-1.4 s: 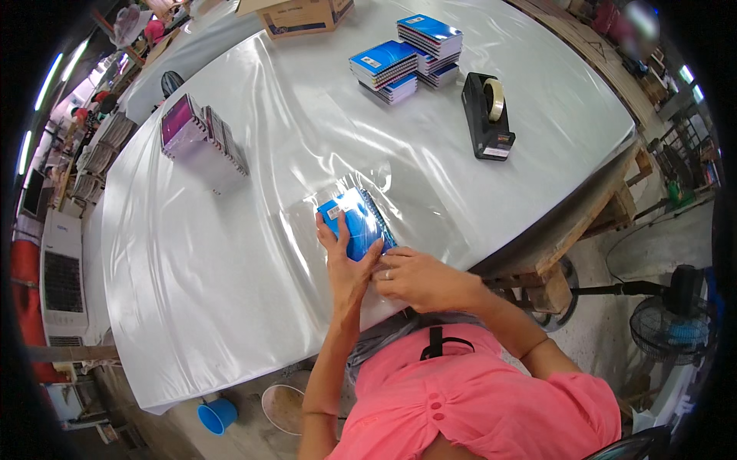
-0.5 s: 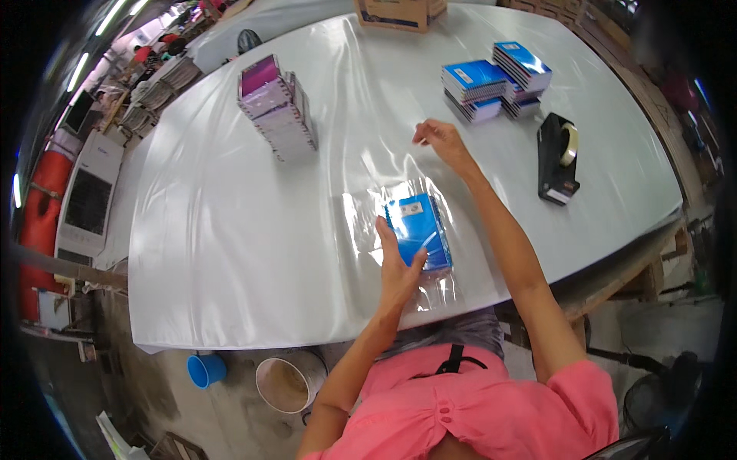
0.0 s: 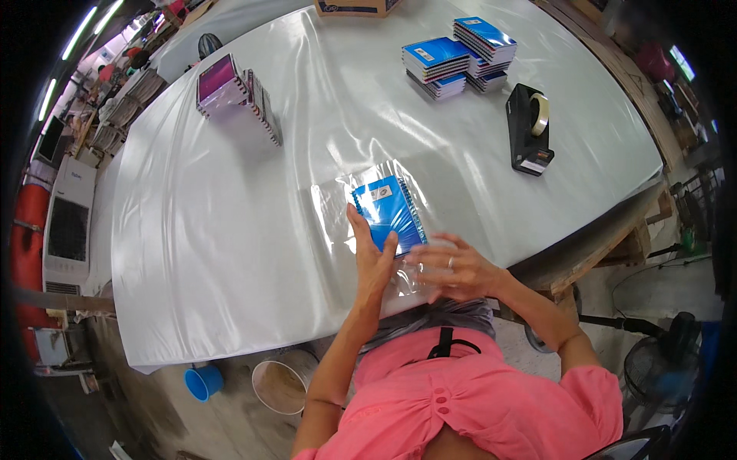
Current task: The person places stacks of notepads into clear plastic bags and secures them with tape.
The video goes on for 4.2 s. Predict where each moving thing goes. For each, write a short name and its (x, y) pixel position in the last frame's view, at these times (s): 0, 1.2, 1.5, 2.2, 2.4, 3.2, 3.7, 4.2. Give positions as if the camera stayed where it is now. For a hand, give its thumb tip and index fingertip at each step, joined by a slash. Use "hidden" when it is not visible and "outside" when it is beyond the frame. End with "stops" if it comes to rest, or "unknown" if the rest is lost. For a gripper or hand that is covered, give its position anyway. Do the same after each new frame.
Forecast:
left hand: (393, 233)/(352, 206) (393, 234)/(353, 203) (393, 235)/(353, 204) (395, 236)/(358, 204) (394, 235)/(358, 202) (393, 234)/(358, 203) (349, 280)/(333, 252) (359, 267)/(316, 238)
right hand: (431, 299)/(416, 281) (383, 201)/(380, 189) (403, 209)/(385, 193) (381, 156)/(400, 167) (384, 152)/(393, 169) (407, 242)/(404, 233) (403, 247)/(401, 241) (388, 239)/(390, 235)

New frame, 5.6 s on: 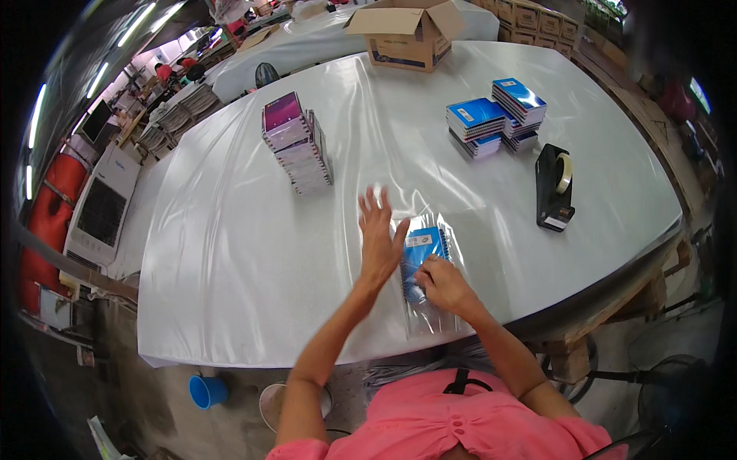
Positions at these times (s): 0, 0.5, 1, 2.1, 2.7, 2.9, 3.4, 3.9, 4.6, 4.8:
left hand: (409, 225)/(392, 194) (383, 268)/(341, 251) (371, 290)/(340, 264) (414, 269)/(387, 246) (388, 265)/(352, 238) (401, 261)/(381, 237) (408, 264)/(414, 213) (401, 264)/(442, 257) (418, 261)/(447, 254) (419, 257)/(447, 249)
right hand: (417, 280)/(420, 281) (414, 276)/(421, 278) (415, 279)/(420, 279) (414, 279)/(422, 279) (412, 276)/(424, 278) (409, 277)/(424, 277) (417, 270)/(422, 278) (420, 272)/(425, 279) (462, 279)/(439, 273) (466, 280)/(437, 276)

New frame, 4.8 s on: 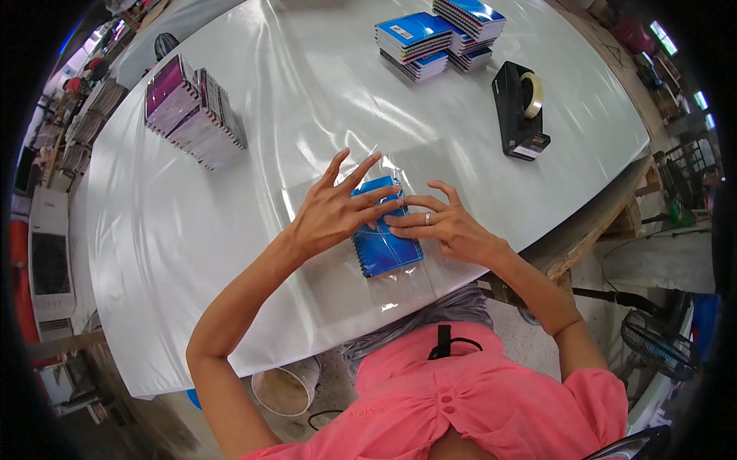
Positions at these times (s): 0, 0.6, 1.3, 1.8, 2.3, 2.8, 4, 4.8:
left hand: (369, 217)/(403, 202) (374, 217)/(400, 199) (363, 214)/(411, 142) (359, 210)/(402, 143) (357, 214)/(394, 140) (371, 212)/(396, 136) (369, 273)/(325, 219) (369, 278)/(348, 245)
right hand: (432, 233)/(397, 235) (417, 244)/(386, 237) (494, 185)/(488, 178) (528, 116)/(524, 122) (530, 154)/(536, 151) (379, 228)/(394, 217) (399, 263)/(405, 189) (419, 271)/(421, 216)

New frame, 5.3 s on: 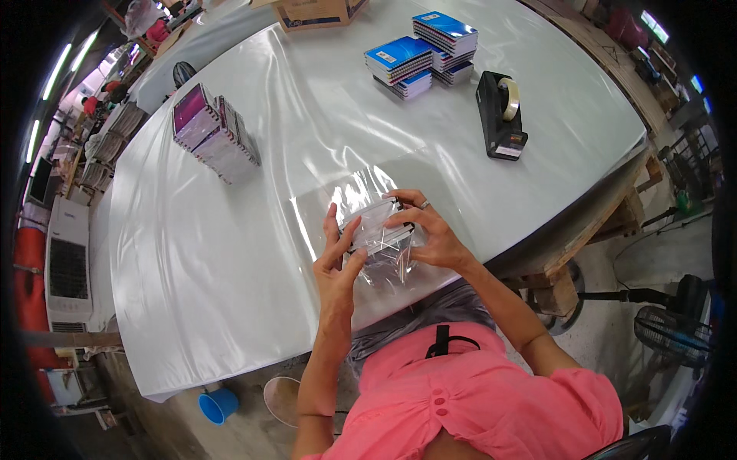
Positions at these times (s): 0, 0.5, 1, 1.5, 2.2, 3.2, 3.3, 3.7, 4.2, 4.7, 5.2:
left hand: (363, 253)/(353, 218) (362, 265)/(362, 230) (369, 264)/(354, 232) (365, 257)/(358, 224) (366, 245)/(363, 225) (364, 236)/(372, 208) (364, 249)/(369, 207) (363, 261)/(376, 210) (356, 255)/(377, 216) (352, 256)/(376, 215) (361, 255)/(378, 217)
right hand: (394, 263)/(386, 224) (397, 270)/(391, 222) (395, 259)/(395, 227) (386, 253)/(386, 221) (387, 232)/(386, 223) (383, 222)/(373, 208) (383, 223)/(374, 211) (405, 247)/(385, 231) (515, 120)/(518, 127) (510, 158)/(510, 161) (384, 246)/(389, 261)

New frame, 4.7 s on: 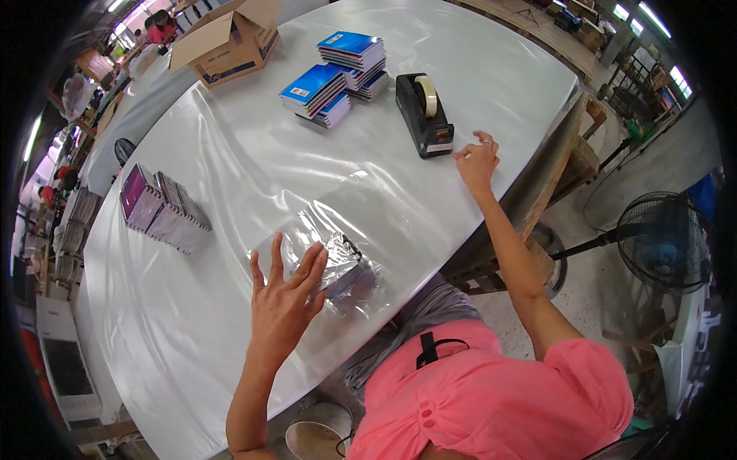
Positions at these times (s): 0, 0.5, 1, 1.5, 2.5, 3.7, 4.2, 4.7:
left hand: (316, 294)/(324, 251) (323, 291)/(326, 252) (323, 291)/(327, 249) (325, 290)/(329, 249) (250, 253)/(203, 217) (295, 288)/(249, 232) (274, 258)/(265, 219) (256, 258)/(236, 225)
right hand: (447, 153)/(448, 156) (338, 278)/(348, 290) (346, 279)/(353, 291) (335, 267)/(352, 290) (329, 324)/(314, 314) (361, 280)/(322, 216) (350, 254)/(358, 248) (345, 275)/(350, 262)

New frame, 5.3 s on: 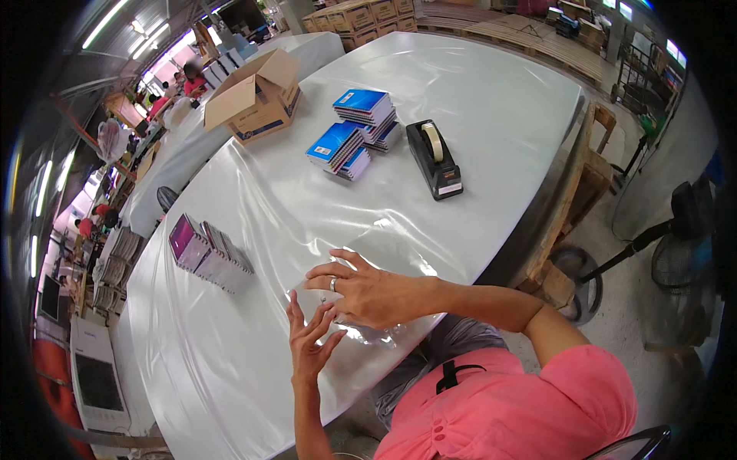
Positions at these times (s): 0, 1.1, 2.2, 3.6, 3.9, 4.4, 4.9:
left hand: (341, 333)/(332, 310) (354, 326)/(347, 301) (355, 333)/(342, 311) (357, 315)/(349, 296) (348, 298)/(319, 265) (355, 303)/(357, 300) (308, 276)/(267, 257)
right hand: (343, 321)/(343, 318) (328, 264)/(307, 259) (381, 318)/(364, 295) (365, 301)/(363, 294) (360, 297)/(361, 285) (359, 294)/(352, 270) (362, 295)/(356, 273)

